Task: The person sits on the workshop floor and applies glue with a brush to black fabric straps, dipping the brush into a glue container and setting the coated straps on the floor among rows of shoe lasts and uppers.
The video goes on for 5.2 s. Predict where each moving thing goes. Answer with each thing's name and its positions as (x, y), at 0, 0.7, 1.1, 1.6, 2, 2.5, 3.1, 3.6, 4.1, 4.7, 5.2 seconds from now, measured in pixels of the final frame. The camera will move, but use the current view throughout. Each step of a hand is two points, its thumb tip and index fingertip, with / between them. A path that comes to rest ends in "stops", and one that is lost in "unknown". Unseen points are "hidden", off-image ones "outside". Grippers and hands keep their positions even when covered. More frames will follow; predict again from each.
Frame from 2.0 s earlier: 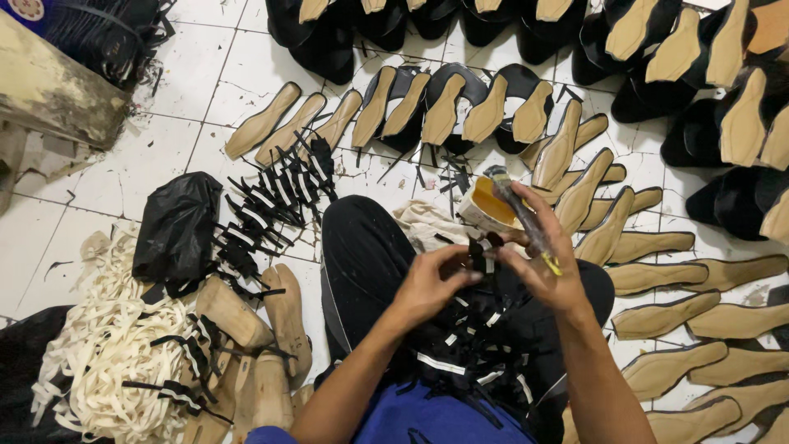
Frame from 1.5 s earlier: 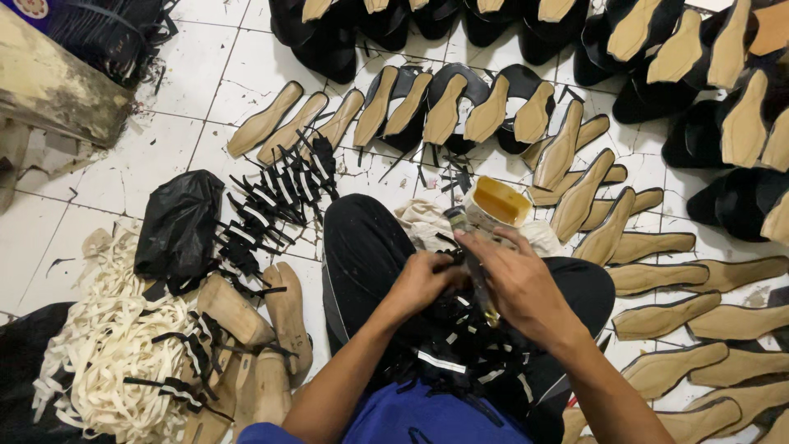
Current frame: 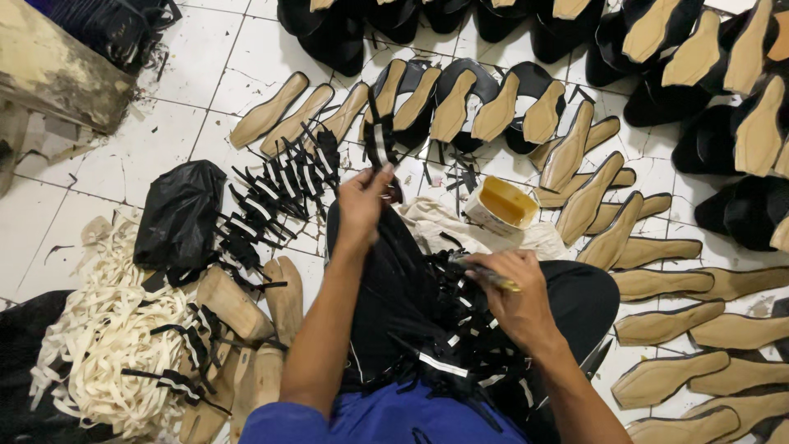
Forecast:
glue brush with yellow-tipped handle: (485, 274) (545, 259) (558, 270) (579, 270) (569, 263) (559, 259) (530, 251) (522, 257) (537, 290) (515, 303) (535, 236)
black strap with white stripe: (380, 142) (346, 135) stops
black strap with white stripe: hidden hidden hidden (456, 260) (475, 240) (489, 249) (472, 229) (455, 215) (441, 197) (433, 189) (482, 235)
left hand: (387, 167)/(393, 173) (353, 143)/(348, 147) (466, 243)/(467, 239) (449, 255)/(445, 247) (462, 244)/(466, 240) (456, 246)/(461, 245) (470, 249)/(469, 239) (459, 239)/(462, 245) (450, 214)/(454, 219) (444, 210)/(442, 220) (483, 260)/(484, 254)
right hand: (468, 277)/(467, 261) (516, 257)/(520, 244) (527, 263)/(532, 249) (546, 260)/(550, 248) (541, 260)/(556, 235) (505, 263)/(558, 220) (490, 265)/(527, 218) (479, 277)/(523, 223) (502, 274)/(509, 258) (489, 282)/(490, 262) (506, 253)/(532, 204)

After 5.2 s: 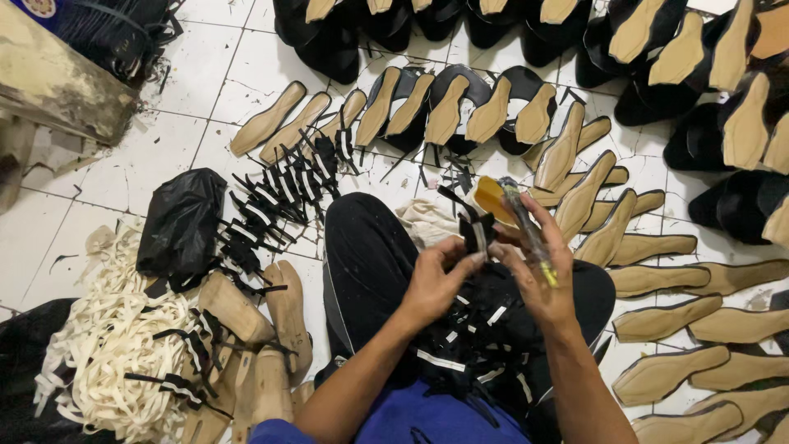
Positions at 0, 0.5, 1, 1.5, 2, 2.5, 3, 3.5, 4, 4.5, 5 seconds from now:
glue brush with yellow-tipped handle: (528, 232) (488, 268) (547, 182) (509, 193) (536, 223) (486, 242) (486, 261) (506, 269) (471, 292) (573, 265) (583, 271)
black strap with white stripe: (477, 233) (471, 277) (441, 216) (420, 211) (438, 189) (441, 187) (450, 186) (441, 187) (433, 185) (289, 162) (288, 181)
left hand: (479, 258)/(479, 252) (465, 296)/(456, 289) (435, 250)/(441, 252) (427, 238)/(430, 243) (451, 223)/(446, 228) (455, 223)/(450, 228) (461, 224)/(456, 231) (454, 221)/(449, 225) (447, 218)/(443, 224) (303, 170)/(305, 176) (302, 190)/(302, 186)
right hand: (500, 249)/(524, 201) (493, 279)/(470, 233) (526, 190)/(528, 178) (497, 209)/(504, 198) (518, 240)/(513, 229) (482, 254)/(475, 234) (506, 259)/(477, 239) (502, 276)/(491, 254) (485, 290)/(466, 268) (549, 269)/(548, 259) (557, 270)/(557, 258)

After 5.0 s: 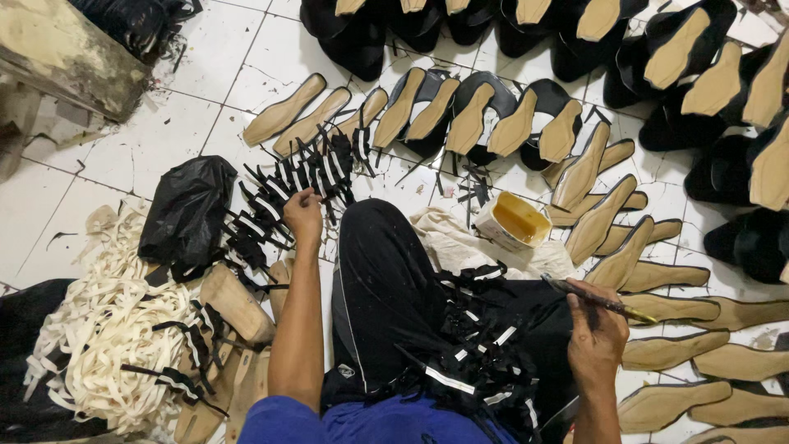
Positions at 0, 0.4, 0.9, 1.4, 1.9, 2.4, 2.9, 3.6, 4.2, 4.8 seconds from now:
glue brush with yellow-tipped handle: (599, 300) (556, 273) (556, 264) (576, 269) (534, 254) (540, 247) (550, 275) (525, 271) (551, 234) (490, 274)
black strap with white stripe: (488, 273) (488, 273) (483, 272) (480, 272) (498, 264) (503, 247) (471, 192) (461, 186) (508, 257) (484, 285)
left hand: (314, 186)/(314, 182) (445, 221)/(449, 211) (469, 284)/(465, 267) (474, 250)/(481, 235) (479, 254)/(491, 246) (488, 270)/(486, 276) (472, 216)/(472, 225) (463, 208)/(465, 220) (502, 278)/(496, 272) (474, 307)/(467, 298)
right hand: (572, 295)/(573, 283) (534, 273)/(532, 264) (536, 260)/(532, 254) (553, 259)/(554, 243) (497, 270)/(527, 230) (499, 260)/(543, 222) (521, 265)/(526, 252) (503, 264)/(508, 249) (521, 253)/(550, 198) (502, 284)/(476, 240)

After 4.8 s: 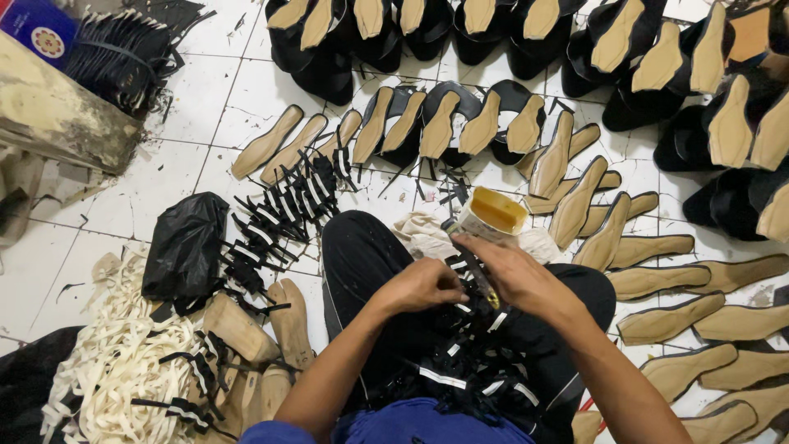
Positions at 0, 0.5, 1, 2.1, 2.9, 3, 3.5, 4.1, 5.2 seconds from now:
glue brush with yellow-tipped handle: (475, 265) (513, 254) (516, 285) (563, 262) (581, 263) (585, 258) (567, 230) stops
black strap with white stripe: (466, 274) (451, 219) (429, 209) (298, 176) hidden hidden hidden hidden hidden
left hand: (466, 300)/(459, 293) (454, 248)/(461, 250) (452, 230)/(457, 237) (314, 197)/(320, 196) (240, 252)/(260, 237) (235, 243)/(261, 220) (458, 158)/(433, 140) (488, 195)/(452, 169) (434, 209)/(434, 199)
right hand: (489, 273)/(457, 234) (495, 248)/(517, 212) (492, 273)/(494, 257) (535, 262)/(536, 249) (554, 263)/(555, 252) (557, 255)/(558, 248) (566, 220)/(577, 205) (559, 221)/(572, 207) (559, 218)/(577, 203)

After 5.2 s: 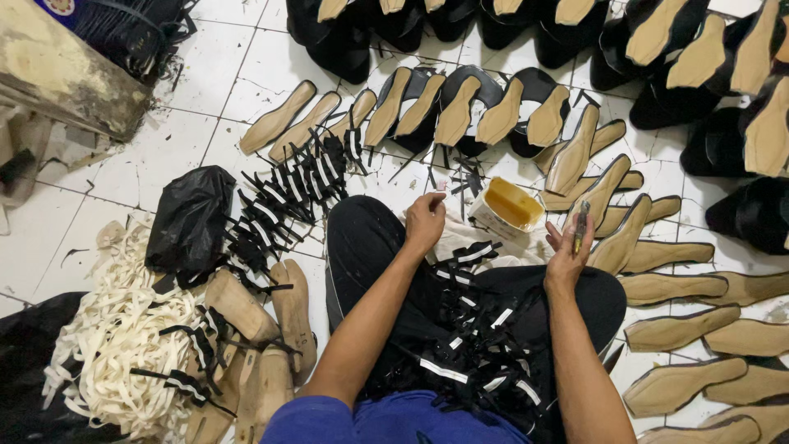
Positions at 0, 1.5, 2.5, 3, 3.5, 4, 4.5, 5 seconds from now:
glue brush with yellow-tipped handle: (579, 229) (578, 199) (535, 213) (525, 235) (511, 254) (579, 234) (525, 218) (506, 236)
black strap with white stripe: (475, 254) (432, 219) (420, 199) (444, 190) (424, 184) (437, 195) (494, 242) (488, 270)
left hand: (445, 199)/(445, 189) (438, 238)/(441, 241) (430, 213)/(432, 214) (453, 210)/(449, 214) (435, 199)/(441, 200) (449, 217)/(449, 218) (458, 255)/(424, 206) (480, 288)/(474, 284)
right hand: (574, 217)/(595, 203) (550, 202)/(554, 195) (529, 222)/(538, 217) (507, 244)/(502, 228) (505, 268)/(500, 250) (532, 237)/(534, 218) (506, 249)/(517, 186) (513, 250)/(497, 203)

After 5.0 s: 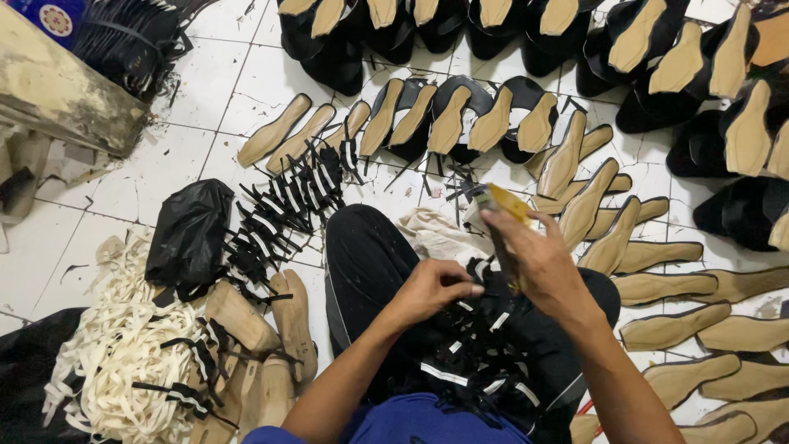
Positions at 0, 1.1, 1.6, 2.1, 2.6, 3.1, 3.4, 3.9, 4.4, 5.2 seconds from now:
glue brush with yellow-tipped handle: (499, 241) (484, 293) (510, 269) (582, 260) (578, 257) (586, 259) (586, 264) (586, 262) (587, 258) (594, 259)
black strap with white stripe: (483, 274) (438, 218) (388, 196) (247, 247) (249, 266) hidden hidden hidden hidden hidden
bunch of black-and-white straps: (471, 344) (471, 344) (471, 344) (471, 344) (471, 344) (471, 344) (475, 348) (484, 312) (448, 255) (448, 255)
left hand: (477, 292)/(471, 288) (445, 225)/(451, 221) (388, 202)/(391, 198) (241, 226)/(244, 224) (257, 276)/(235, 270) (298, 242)/(291, 226) (478, 307)/(478, 274) (465, 313)/(485, 279) (493, 367)/(538, 351) (397, 405)/(394, 379)
right hand: (507, 253)/(489, 209) (478, 290)/(475, 262) (499, 273)/(492, 255) (558, 258)/(563, 250) (555, 257)/(560, 248) (566, 254)/(571, 244) (569, 256)/(572, 249) (568, 253)/(573, 245) (571, 248)/(574, 242) (579, 248)/(583, 240)

